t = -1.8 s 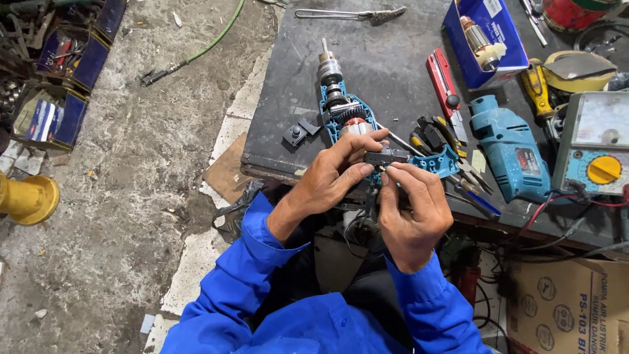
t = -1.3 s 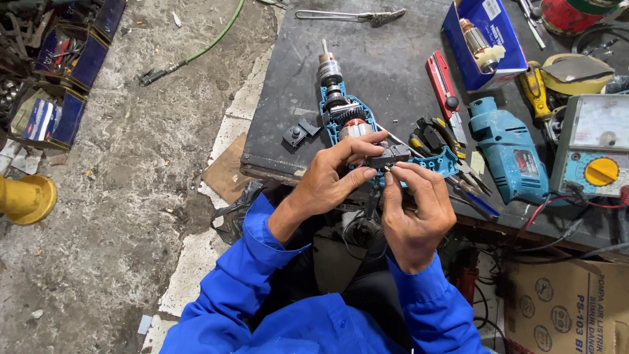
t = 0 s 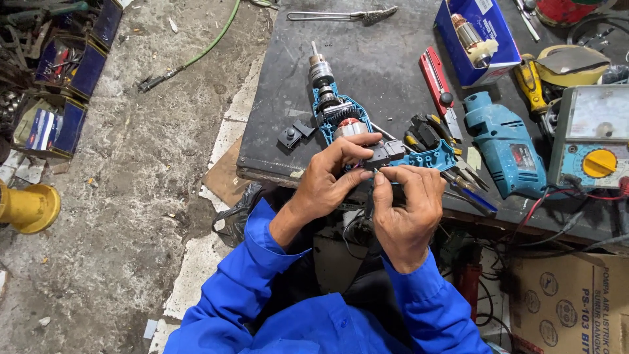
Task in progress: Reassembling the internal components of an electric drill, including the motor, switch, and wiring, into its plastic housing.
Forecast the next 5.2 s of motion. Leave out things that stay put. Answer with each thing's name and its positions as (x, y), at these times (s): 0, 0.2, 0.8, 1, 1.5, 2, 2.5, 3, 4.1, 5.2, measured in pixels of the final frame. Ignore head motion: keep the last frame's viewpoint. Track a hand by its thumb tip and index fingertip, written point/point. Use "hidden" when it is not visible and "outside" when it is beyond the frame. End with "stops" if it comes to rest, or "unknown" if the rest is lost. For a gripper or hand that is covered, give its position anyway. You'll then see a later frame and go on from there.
dark grey trigger switch: (384, 153) (386, 153) (389, 152) (390, 152) (389, 152) (389, 152) (387, 151) (389, 145) (391, 137) (392, 139)
black power cord with wire ends: (369, 204) (370, 204) (373, 205) (373, 206) (372, 205) (372, 204) (374, 200) (375, 191) (377, 180) (378, 180)
left hand: (370, 170)/(372, 152) (373, 173)/(372, 153) (381, 176)/(377, 159) (383, 179)/(381, 162) (382, 177)/(380, 161) (380, 176)/(380, 159) (375, 167)/(378, 157) (376, 161)/(378, 157) (379, 155)/(379, 152) (380, 157)/(382, 153)
right hand: (383, 172)/(384, 173) (385, 172)/(386, 174) (390, 173)/(390, 177) (393, 174)/(393, 179) (389, 175)/(389, 172) (391, 174)/(394, 171) (394, 173)/(392, 169) (398, 170)/(395, 170) (396, 161)/(395, 167) (397, 159)/(394, 165)

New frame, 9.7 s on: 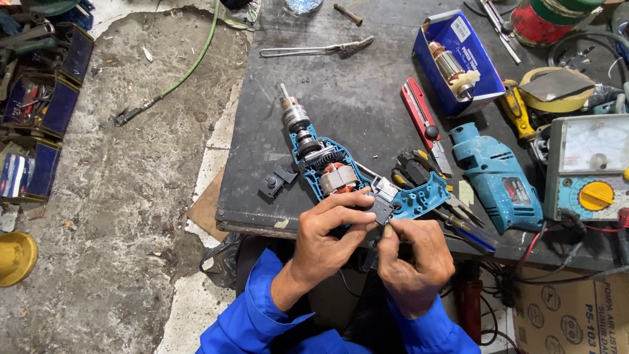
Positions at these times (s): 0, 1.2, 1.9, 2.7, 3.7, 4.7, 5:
dark grey trigger switch: (382, 204) (381, 203) (382, 205) (385, 212) (384, 222) stops
black power cord with wire ends: (370, 256) (370, 255) (369, 258) (376, 266) (371, 279) stops
left hand: (372, 222)/(372, 219) (371, 222)/(371, 219) (372, 224)/(373, 221) (374, 229)/(375, 224) (379, 246)/(374, 232) stops
right hand: (393, 224)/(392, 223) (389, 225)/(391, 226) (393, 226)/(392, 228) (392, 231)/(393, 229) (390, 245)/(387, 239) (389, 244)/(389, 240) (384, 245)/(389, 239)

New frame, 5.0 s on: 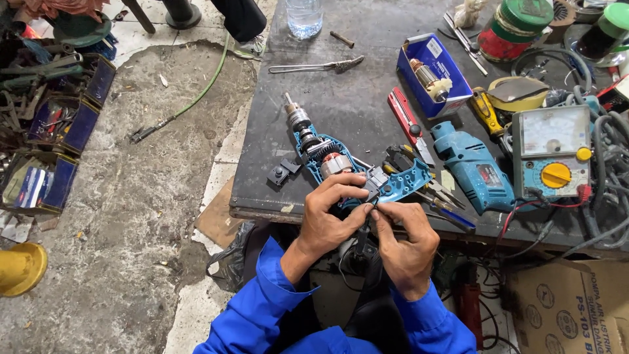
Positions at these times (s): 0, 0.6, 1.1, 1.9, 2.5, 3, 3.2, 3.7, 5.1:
right hand: (374, 209)/(378, 203) (377, 206)/(377, 202) (372, 207)/(375, 201) (374, 200)/(374, 197) (373, 199)/(376, 197) (372, 199)/(375, 200) (372, 200)/(377, 199) (372, 199)/(377, 186) (370, 198)/(371, 191)

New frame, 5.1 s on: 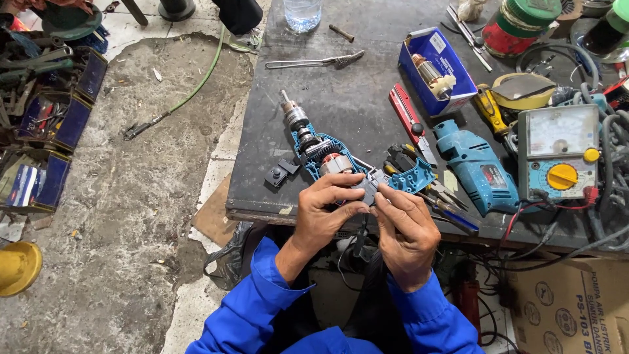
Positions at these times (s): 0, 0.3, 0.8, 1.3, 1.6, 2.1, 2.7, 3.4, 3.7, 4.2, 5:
right hand: (372, 203)/(374, 197) (373, 203)/(375, 195) (373, 204)/(379, 201) (375, 205)/(379, 204) (374, 208)/(379, 208) (378, 209)/(378, 209) (380, 209)/(379, 210) (379, 208)/(384, 204) (378, 207)/(383, 206) (382, 206)/(382, 208) (384, 208)/(381, 208)

